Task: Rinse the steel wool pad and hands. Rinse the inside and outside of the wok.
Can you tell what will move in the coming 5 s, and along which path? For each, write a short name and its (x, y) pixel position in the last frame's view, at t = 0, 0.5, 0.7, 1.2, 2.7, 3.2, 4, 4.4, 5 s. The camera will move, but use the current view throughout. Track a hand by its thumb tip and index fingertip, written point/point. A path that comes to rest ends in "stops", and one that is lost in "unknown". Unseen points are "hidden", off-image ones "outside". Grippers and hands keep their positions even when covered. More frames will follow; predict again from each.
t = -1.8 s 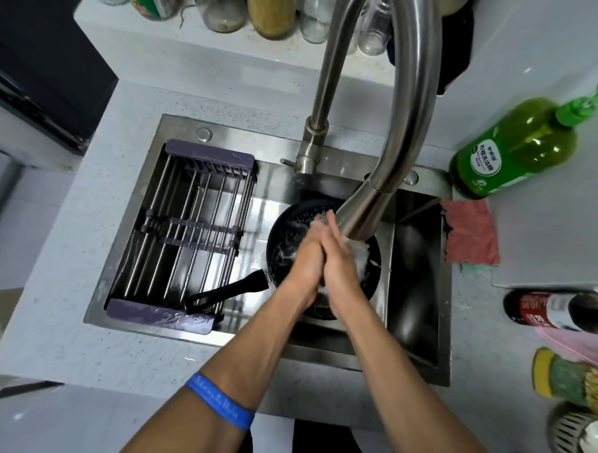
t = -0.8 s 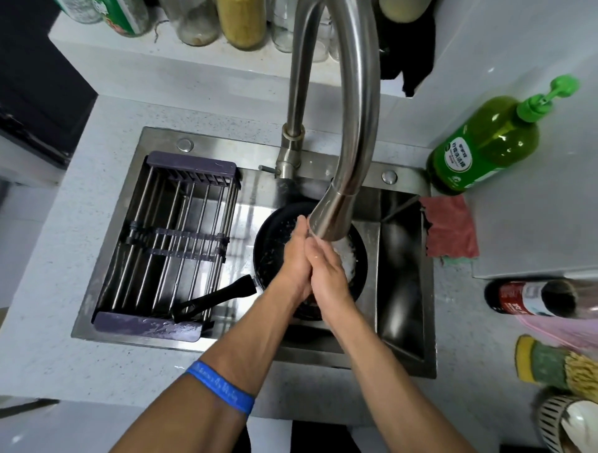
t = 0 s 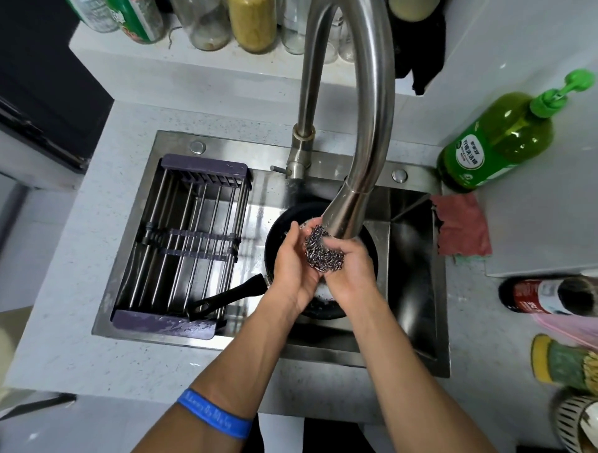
steel wool pad: (321, 250) (334, 252) (333, 256) (326, 252) (454, 216) stops
black wok: (315, 260) (315, 260) (315, 260) (315, 260) (315, 260) (315, 260) (320, 261) (339, 270) (344, 264)
left hand: (296, 224)/(321, 226) (329, 230)/(340, 226) (326, 233)/(335, 229) (325, 231)/(331, 224) (341, 223)/(332, 223) (339, 241)/(345, 221) (260, 293)/(253, 275) (291, 321)/(270, 316) (280, 324)/(269, 317)
right hand: (319, 245)/(319, 225) (334, 237)/(330, 224) (331, 240)/(331, 222) (320, 236)/(322, 220) (330, 232)/(314, 227) (317, 238)/(318, 224) (346, 305)/(349, 306) (396, 265)/(403, 275) (399, 234)/(404, 226)

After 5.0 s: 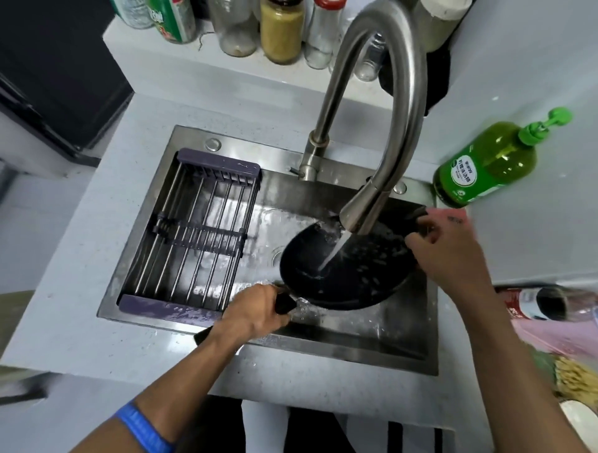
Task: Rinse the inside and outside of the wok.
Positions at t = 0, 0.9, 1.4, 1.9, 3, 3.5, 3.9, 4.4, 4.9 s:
black wok: (349, 262) (316, 262) (316, 262) (316, 262) (315, 262) (316, 261) (316, 260) stops
steel faucet with pull-out spray head: (363, 208) (352, 196) (386, 209) (383, 248) (322, 237) (338, 211) (369, 221) stops
left hand: (286, 315)/(276, 308) (257, 301)/(253, 288) (262, 303)/(253, 288) (262, 302)/(255, 290) (260, 302)/(255, 291) (258, 303)/(254, 288) (264, 297)/(257, 287) (268, 295)/(258, 283) (270, 297)/(258, 283)
right hand: (406, 234)/(409, 228) (344, 195)/(361, 197) (374, 206)/(389, 209) (369, 238)/(389, 249) (313, 231)/(335, 235) (328, 197)/(334, 214) (304, 282)/(308, 273) (296, 262)/(309, 248) (283, 263)/(298, 249)

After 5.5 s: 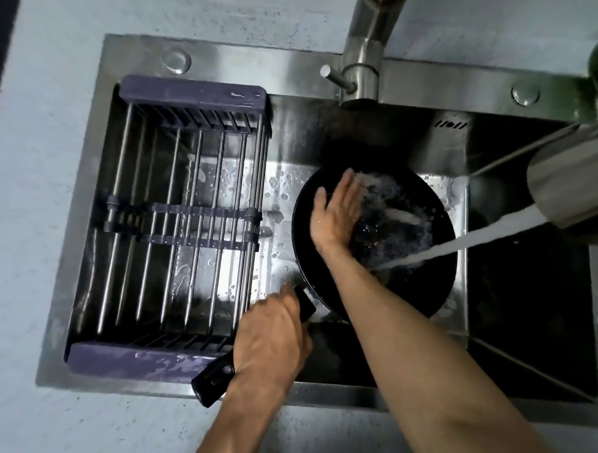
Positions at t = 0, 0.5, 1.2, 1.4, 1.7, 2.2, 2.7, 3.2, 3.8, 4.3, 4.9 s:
black wok: (374, 241) (374, 240) (374, 242) (375, 243) (375, 246) (375, 247) (414, 254) (467, 247) (411, 251) (421, 267) (386, 263)
steel faucet with pull-out spray head: (565, 182) (565, 182) (565, 182) (565, 182) (565, 182) (565, 182) outside outside (579, 150) stops
left hand: (313, 311)/(290, 293) (312, 315)/(288, 298) (297, 307)/(283, 282) (299, 307)/(284, 280) (300, 304)/(290, 282) (286, 307)/(283, 279) (365, 331)/(323, 339) (391, 350)/(345, 375) (363, 406)/(329, 381) (344, 408)/(334, 391) (325, 433)/(304, 394)
right hand: (319, 192)/(343, 172) (340, 204)/(370, 183) (372, 315)/(369, 294) (380, 315)/(376, 299) (380, 235)/(394, 219) (379, 278)/(373, 252) outside outside (465, 261)/(468, 182) (351, 211)/(374, 165) (479, 268)/(428, 277)

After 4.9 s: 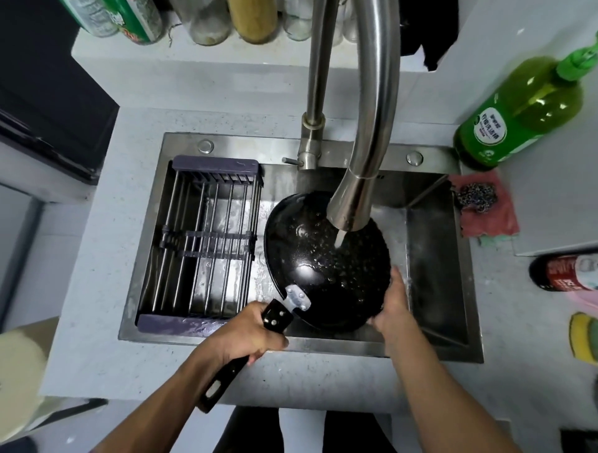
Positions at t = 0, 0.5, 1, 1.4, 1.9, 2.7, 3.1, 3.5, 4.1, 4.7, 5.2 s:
black wok: (327, 261) (336, 261) (333, 267) (331, 268) (321, 265) (318, 256) (344, 261) (349, 260) (329, 253) (335, 266) (338, 260)
steel faucet with pull-out spray head: (351, 201) (351, 201) (351, 201) (351, 201) (351, 201) (351, 201) (351, 201) (351, 201) (343, 197) (331, 197) (343, 191)
left hand: (286, 347)/(277, 334) (301, 321)/(295, 313) (292, 321)/(281, 311) (286, 327)/(279, 315) (289, 333)/(282, 329) (313, 321)/(299, 317) (280, 304)/(297, 287) (274, 318)/(277, 294) (287, 332)/(266, 341) (264, 342)/(252, 338) (265, 335)/(251, 329)
right hand: (387, 264)/(363, 273) (378, 257)/(389, 245) (312, 221)/(331, 208) (287, 213)/(286, 206) (352, 239)/(353, 229) (392, 240)/(385, 235) (384, 239)/(381, 250) (386, 311)/(390, 287) (325, 193)/(348, 185) (329, 198)/(324, 188) (341, 191)/(337, 190)

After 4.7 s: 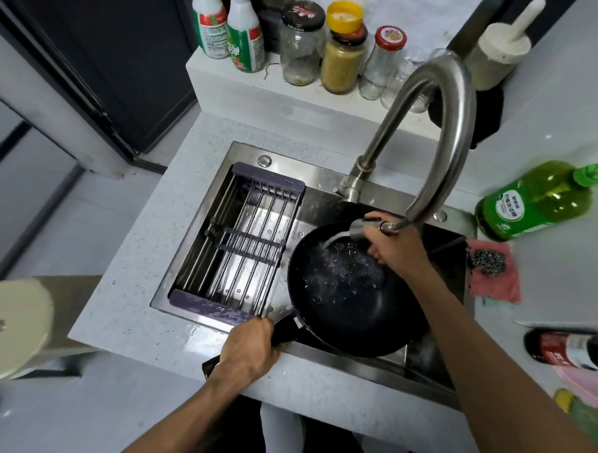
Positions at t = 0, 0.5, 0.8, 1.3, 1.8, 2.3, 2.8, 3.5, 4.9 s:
black wok: (358, 289) (361, 285) (361, 284) (357, 283) (344, 283) (361, 286) (361, 293) (332, 269) (237, 233)
steel faucet with pull-out spray head: (369, 229) (379, 227) (373, 253) (397, 236) (410, 276) (391, 237) (434, 240) (405, 243) (319, 237)
left hand: (282, 340)/(271, 334) (284, 335)/(272, 326) (285, 332)/(272, 323) (290, 334)/(276, 328) (283, 331)/(269, 322) (291, 329)/(282, 323) (302, 350)/(302, 347) (292, 386)/(261, 396) (207, 305)/(199, 319)
right hand: (372, 230)/(368, 220) (382, 226)/(377, 225) (381, 249)/(370, 248) (393, 232)/(390, 225) (405, 267)/(410, 284) (391, 236)/(384, 232) (435, 236)/(432, 241) (408, 239)/(404, 245) (314, 233)/(307, 234)

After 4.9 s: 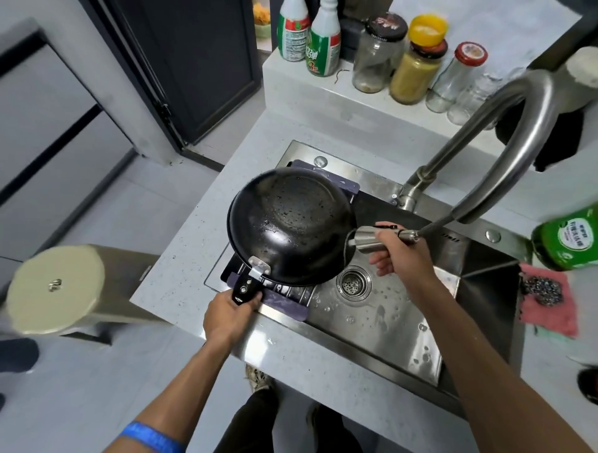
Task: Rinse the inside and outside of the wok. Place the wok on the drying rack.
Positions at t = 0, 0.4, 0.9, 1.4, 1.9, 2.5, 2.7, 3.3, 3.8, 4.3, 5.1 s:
black wok: (292, 226) (245, 177) (254, 174) (273, 200) (302, 211) stops
steel faucet with pull-out spray head: (376, 239) (371, 219) (354, 202) (402, 230) (436, 253) (446, 246) (449, 240) (525, 275) (500, 309) (417, 283) (465, 250)
left hand: (261, 289)/(251, 302) (228, 256)/(220, 268) (226, 244)/(216, 256) (249, 274)/(240, 287) (277, 278)/(267, 290) (287, 297)/(275, 282) (316, 321)/(312, 314) (298, 314)/(304, 305) (299, 315)/(302, 307) (307, 329)/(316, 305) (404, 356)/(411, 335)
right hand: (377, 233)/(371, 233) (373, 218)/(366, 220) (355, 199)/(350, 197) (402, 231)/(393, 228) (434, 252)/(427, 247) (444, 243)/(440, 236) (455, 242)/(449, 233) (517, 264)/(529, 279) (483, 296)/(496, 312) (403, 281)/(418, 290) (543, 300)/(550, 284)

